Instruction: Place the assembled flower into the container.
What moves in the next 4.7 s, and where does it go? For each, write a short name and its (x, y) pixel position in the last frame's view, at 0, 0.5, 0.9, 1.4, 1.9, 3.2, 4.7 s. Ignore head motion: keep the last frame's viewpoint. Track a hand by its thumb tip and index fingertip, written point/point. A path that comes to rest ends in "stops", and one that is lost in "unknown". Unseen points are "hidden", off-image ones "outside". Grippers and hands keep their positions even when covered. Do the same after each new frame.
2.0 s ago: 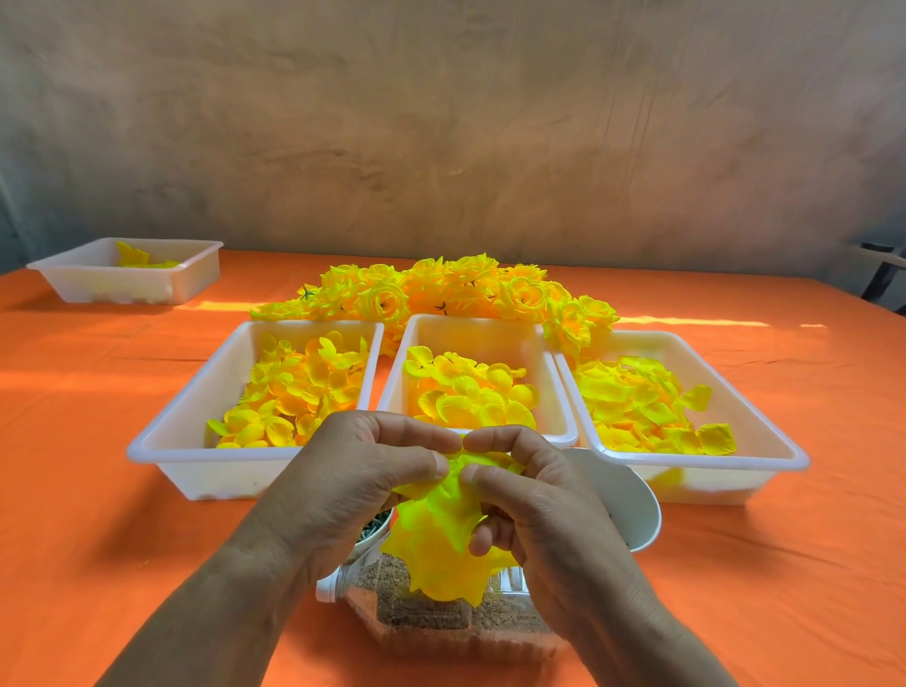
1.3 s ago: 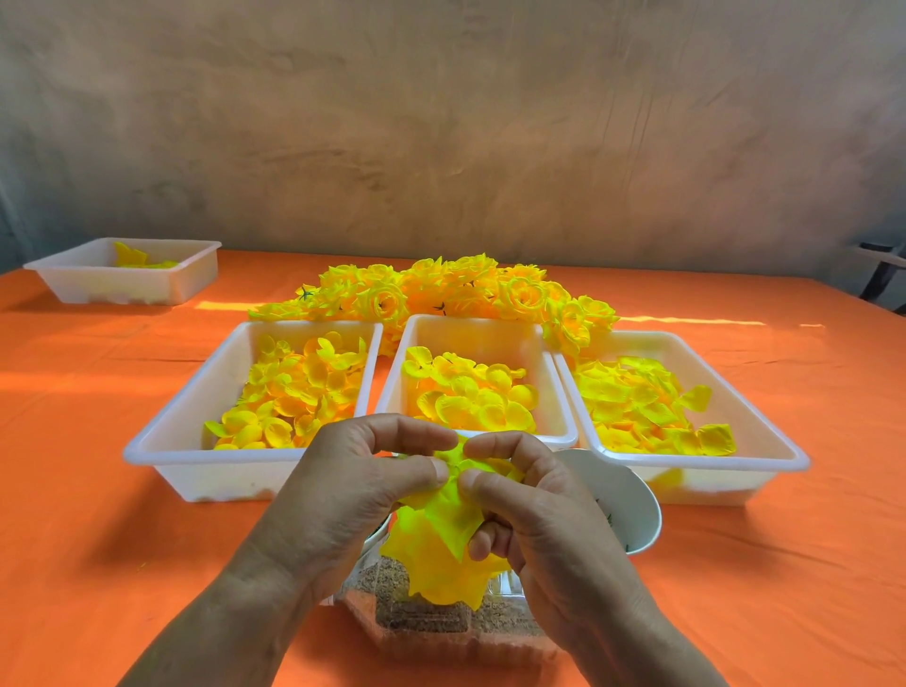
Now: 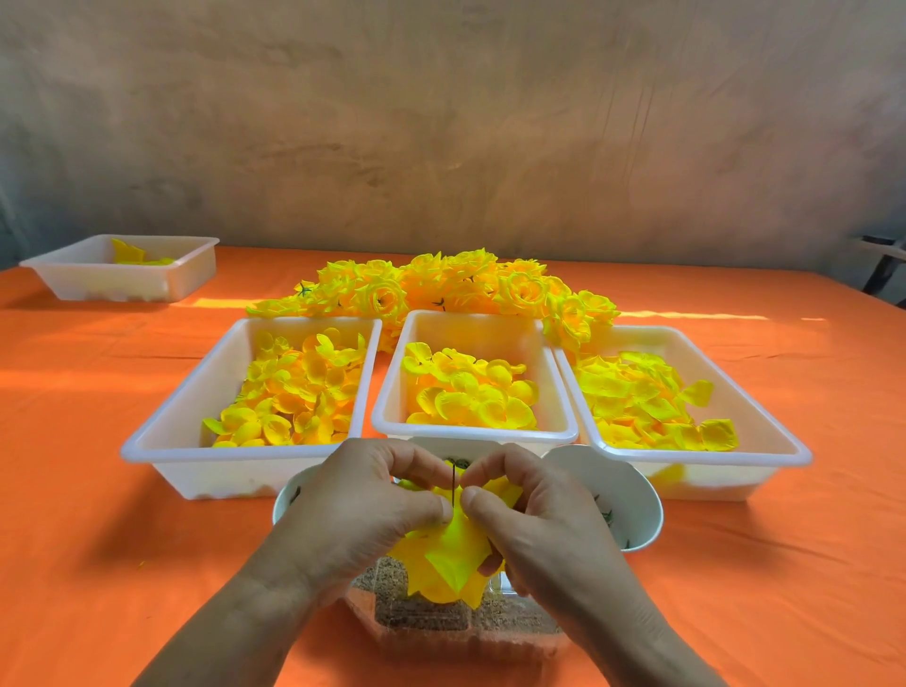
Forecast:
yellow artificial rose: (450, 541) (451, 546) (453, 546) (458, 544) (464, 557) stops
left hand: (459, 513)/(463, 471) (446, 516)/(459, 493) (445, 537)/(460, 511) (494, 527)/(481, 482) (504, 545)/(494, 514) (494, 534)/(489, 505) (490, 539)/(488, 510)
right hand: (467, 490)/(463, 490) (461, 501)/(462, 504) (459, 514)/(461, 511) (546, 459)/(531, 459) (558, 499)/(557, 508) (568, 487)/(550, 488) (466, 444)/(445, 423)

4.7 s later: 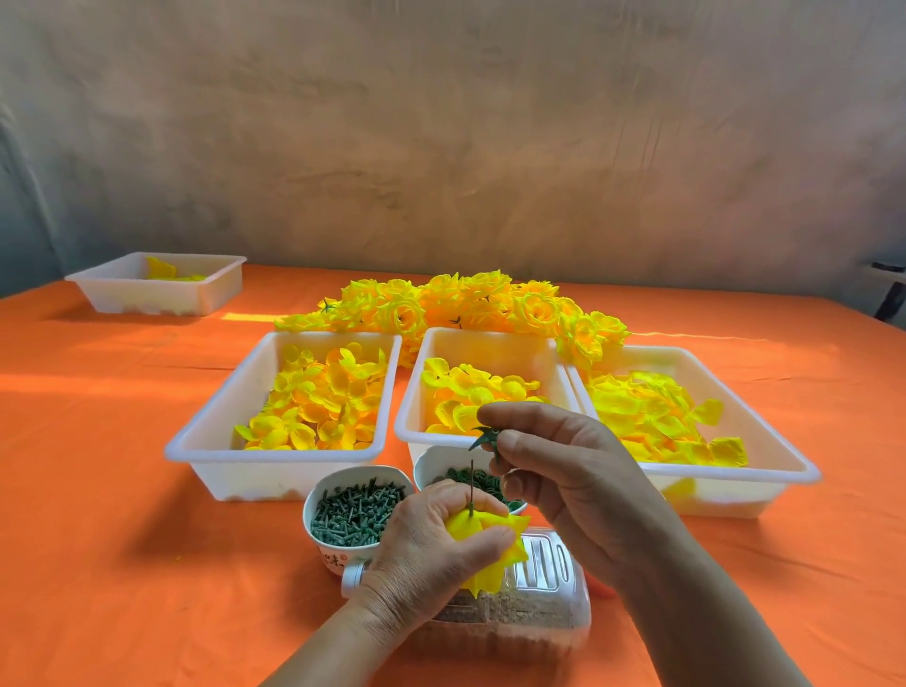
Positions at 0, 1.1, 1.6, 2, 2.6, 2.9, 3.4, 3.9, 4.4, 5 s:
yellow artificial rose: (484, 547) (484, 546) (483, 547) (481, 547) (479, 546) (480, 549) (474, 539) (467, 538) (469, 543) (471, 546)
green star-shaped plastic calyx: (487, 438) (467, 468) (468, 481) (468, 505) (462, 512) (462, 514) (470, 513) (474, 511) (477, 513) (475, 525)
left hand: (511, 536)/(507, 510) (511, 529)/(497, 526) (511, 527)/(489, 532) (509, 527)/(500, 518) (507, 530)/(483, 497) (509, 536)/(486, 498) (513, 559)/(507, 465) (453, 478)/(450, 487) (465, 508)/(485, 505) (484, 521)/(485, 512)
right hand: (490, 444)/(473, 423) (476, 458)/(448, 444) (478, 465)/(453, 462) (467, 487)/(454, 484) (461, 505)/(453, 495) (461, 508)/(449, 492) (469, 509)/(460, 476) (492, 488)/(502, 517) (496, 507)/(497, 522) (488, 519)/(506, 541)

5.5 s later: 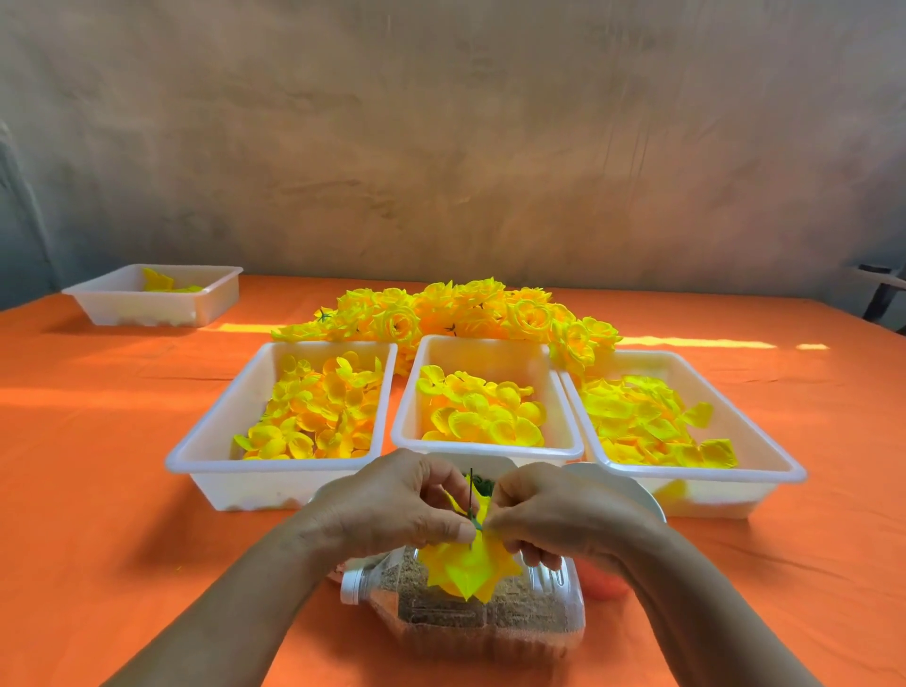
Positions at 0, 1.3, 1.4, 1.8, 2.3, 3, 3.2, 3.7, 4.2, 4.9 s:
yellow artificial rose: (469, 550) (458, 555) (459, 551) (461, 542) (467, 490) (492, 366) (491, 356) (488, 373) stops
green star-shaped plastic calyx: (473, 523) (462, 520) (461, 520) (464, 519) (465, 462) hidden hidden hidden hidden hidden
left hand: (474, 531)/(477, 512) (491, 505)/(482, 486) (483, 499)/(487, 467) (426, 426)/(439, 455) (432, 424)/(457, 443) (448, 411)/(449, 416) (456, 375)/(467, 364) (458, 380)/(465, 363) (461, 365)/(472, 373) (458, 370)/(461, 365)
right hand: (489, 521)/(495, 534) (461, 518)/(475, 540) (451, 527)/(463, 529) (455, 527)/(455, 497) (457, 446)/(457, 446) (502, 390)/(494, 372) (481, 382)/(474, 354) (483, 394)/(479, 384) (482, 393)/(482, 391) (472, 399)/(479, 389)

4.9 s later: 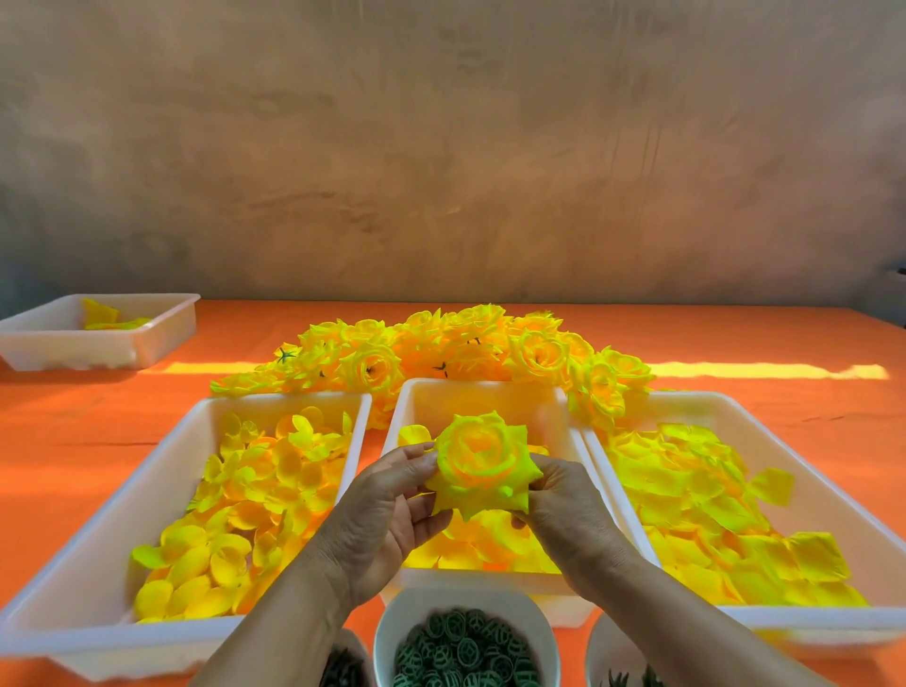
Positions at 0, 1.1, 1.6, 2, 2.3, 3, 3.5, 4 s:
yellow artificial rose: (483, 463) (486, 467) (563, 337) (599, 336) (603, 337) (583, 325) (603, 338) (621, 360)
green star-shaped plastic calyx: hidden hidden hidden (604, 347) (600, 340) (591, 326) (612, 345) hidden
left hand: (447, 461)/(453, 442) (455, 479)/(461, 457) (452, 449)/(468, 467) (486, 497)/(479, 484) (482, 512)/(482, 489) (485, 516)/(480, 490) (491, 510)/(491, 489) (482, 510)/(482, 503)
right hand: (469, 500)/(479, 487) (481, 500)/(480, 472) (561, 374)/(562, 373) (600, 354)/(610, 363) (583, 349)/(594, 361) (594, 346)/(609, 324) (599, 369)/(624, 336) (576, 413)/(579, 405)

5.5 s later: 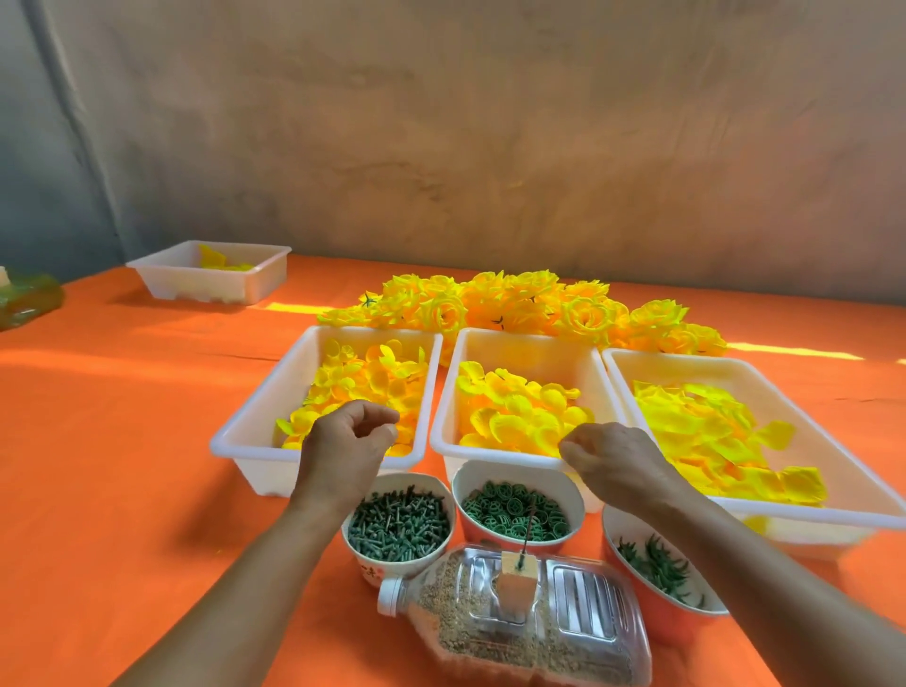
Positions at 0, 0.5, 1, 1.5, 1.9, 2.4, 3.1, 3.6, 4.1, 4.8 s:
left hand: (393, 428)/(401, 419) (462, 428)/(456, 421) (462, 435)/(449, 449) (456, 442)/(444, 458) (456, 442)/(444, 459) (454, 442)/(444, 461) (445, 444)/(436, 461) (417, 442)/(414, 442) (453, 501)/(390, 547) (477, 484)/(441, 501)
right hand: (566, 438)/(567, 465) (516, 431)/(523, 456) (519, 433)/(525, 455) (526, 437)/(528, 451) (640, 423)/(657, 424) (620, 435)/(634, 432) (618, 448)/(631, 444) (600, 428)/(594, 419) (499, 548)/(499, 550) (519, 464)/(510, 453)

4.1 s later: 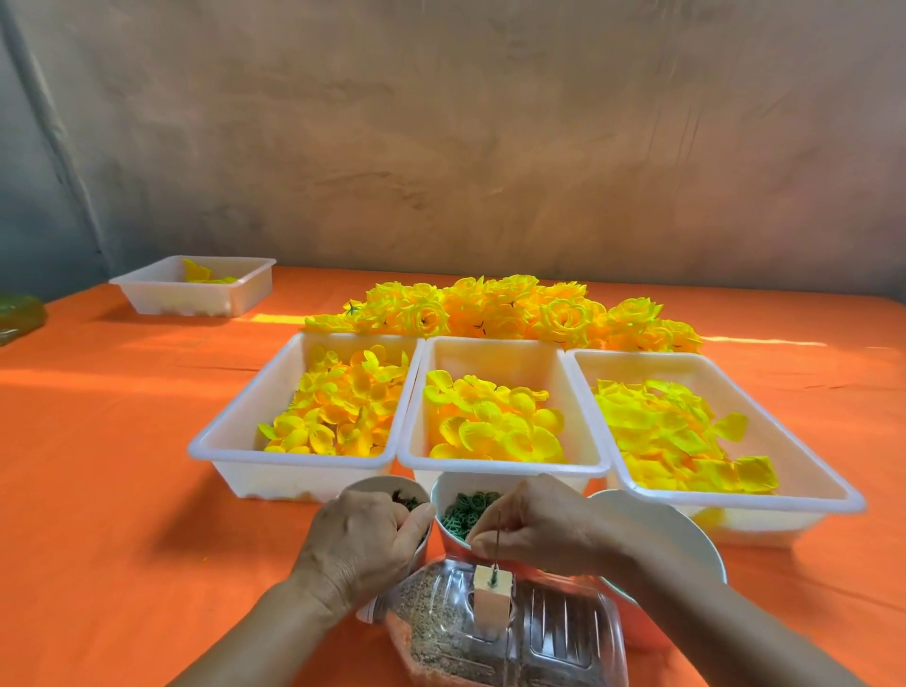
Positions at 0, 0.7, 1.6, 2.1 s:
left hand: (433, 498)/(371, 545) (456, 481)/(422, 500) (437, 484)/(422, 499) (415, 414)/(402, 414)
right hand: (476, 541)/(478, 544) (496, 460)/(488, 451) (506, 443)/(499, 441) (593, 413)/(605, 401)

